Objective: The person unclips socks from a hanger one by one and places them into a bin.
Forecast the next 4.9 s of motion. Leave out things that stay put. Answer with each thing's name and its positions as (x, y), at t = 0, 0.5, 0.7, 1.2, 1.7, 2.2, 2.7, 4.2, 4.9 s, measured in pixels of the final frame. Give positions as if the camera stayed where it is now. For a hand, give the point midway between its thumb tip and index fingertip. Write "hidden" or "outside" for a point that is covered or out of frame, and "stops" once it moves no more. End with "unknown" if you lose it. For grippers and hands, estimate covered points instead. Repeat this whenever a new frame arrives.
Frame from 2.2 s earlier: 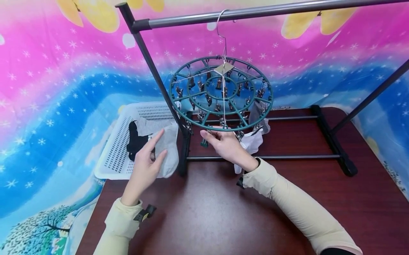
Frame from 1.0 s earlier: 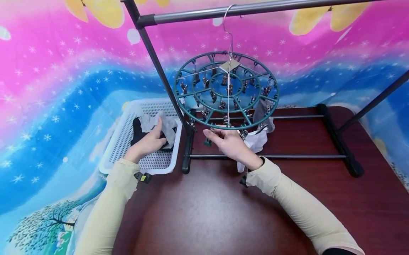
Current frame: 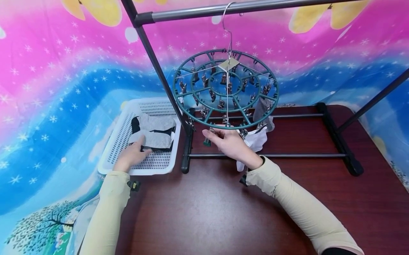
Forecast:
white sock: (241, 164) (241, 164) (241, 164) (241, 164) (241, 164) (241, 164) (241, 164) (203, 160) (188, 170)
left hand: (148, 141) (144, 146) (145, 144) (152, 145) (151, 146) (152, 145) (151, 142) (199, 156) (183, 160)
right hand: (210, 137) (211, 138) (211, 139) (210, 141) (203, 142) (228, 131) (269, 95) (256, 113) (252, 116)

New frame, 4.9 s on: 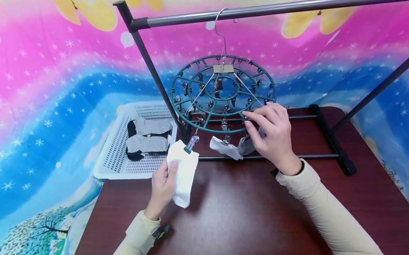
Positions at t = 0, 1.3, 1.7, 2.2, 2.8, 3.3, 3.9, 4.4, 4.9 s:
white sock: (183, 172) (184, 173) (185, 175) (181, 178) (162, 167) (152, 153) (135, 134) (140, 131) (139, 135)
left hand: (179, 163) (178, 168) (179, 169) (176, 171) (156, 158) (150, 135) (138, 131) (142, 129) (138, 133)
right hand: (247, 118) (192, 141) (193, 140) (195, 136) (199, 141) stops

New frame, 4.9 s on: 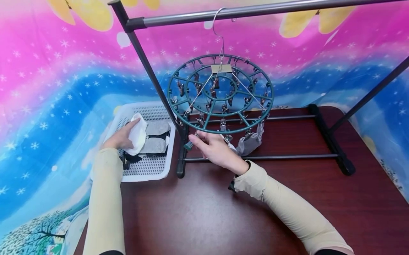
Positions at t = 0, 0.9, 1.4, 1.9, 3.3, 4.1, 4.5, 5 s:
white sock: hidden hidden hidden (225, 158) (202, 166) (191, 174) stops
left hand: (136, 133) (137, 135) (146, 126) (170, 142) (194, 159) (196, 169) stops
right hand: (195, 143) (194, 143) (193, 150) (230, 121) (263, 114) (236, 143) (207, 155) (206, 147)

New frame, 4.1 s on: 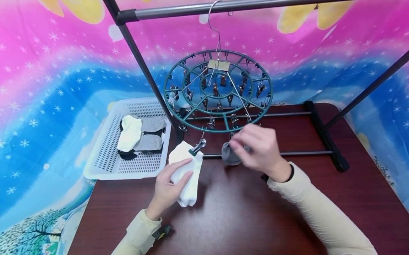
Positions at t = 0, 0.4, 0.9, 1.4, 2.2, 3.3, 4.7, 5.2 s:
white sock: (187, 174) (186, 174) (187, 174) (187, 174) (175, 172) (141, 133) (151, 135) (149, 135)
left hand: (193, 168) (192, 168) (193, 169) (192, 168) (180, 167) (145, 135) stops
right hand: (233, 141) (204, 154) (203, 146) (198, 138) (205, 142) stops

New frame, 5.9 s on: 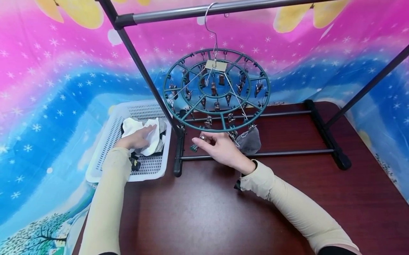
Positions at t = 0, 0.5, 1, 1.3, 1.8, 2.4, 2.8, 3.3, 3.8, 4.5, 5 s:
dark gray sock: hidden (229, 149) (229, 149) (229, 149) (225, 156) (196, 162) (187, 171) (181, 172) stops
left hand: (153, 134) (157, 132) (159, 131) (185, 148) (224, 157) (194, 160) (184, 166) (177, 167) (175, 167) (178, 169) (178, 169)
right hand: (201, 145) (196, 152) (233, 121) (259, 88) (255, 106) (245, 120) (238, 125) (234, 128) (211, 156) (195, 145) (190, 143)

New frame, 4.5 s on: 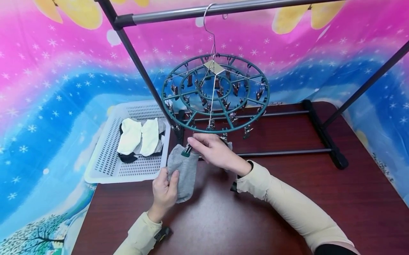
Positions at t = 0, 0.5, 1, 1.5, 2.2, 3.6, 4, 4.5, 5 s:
dark gray sock: (183, 173) (183, 172) (183, 174) (181, 185) (169, 174) (140, 118) (152, 113) (156, 118) (153, 120)
left hand: (179, 171) (179, 171) (179, 172) (177, 175) (165, 156) (144, 116) (151, 110) (152, 105) (146, 115)
right hand: (195, 146) (190, 144) (191, 136) (191, 136) (194, 142) stops

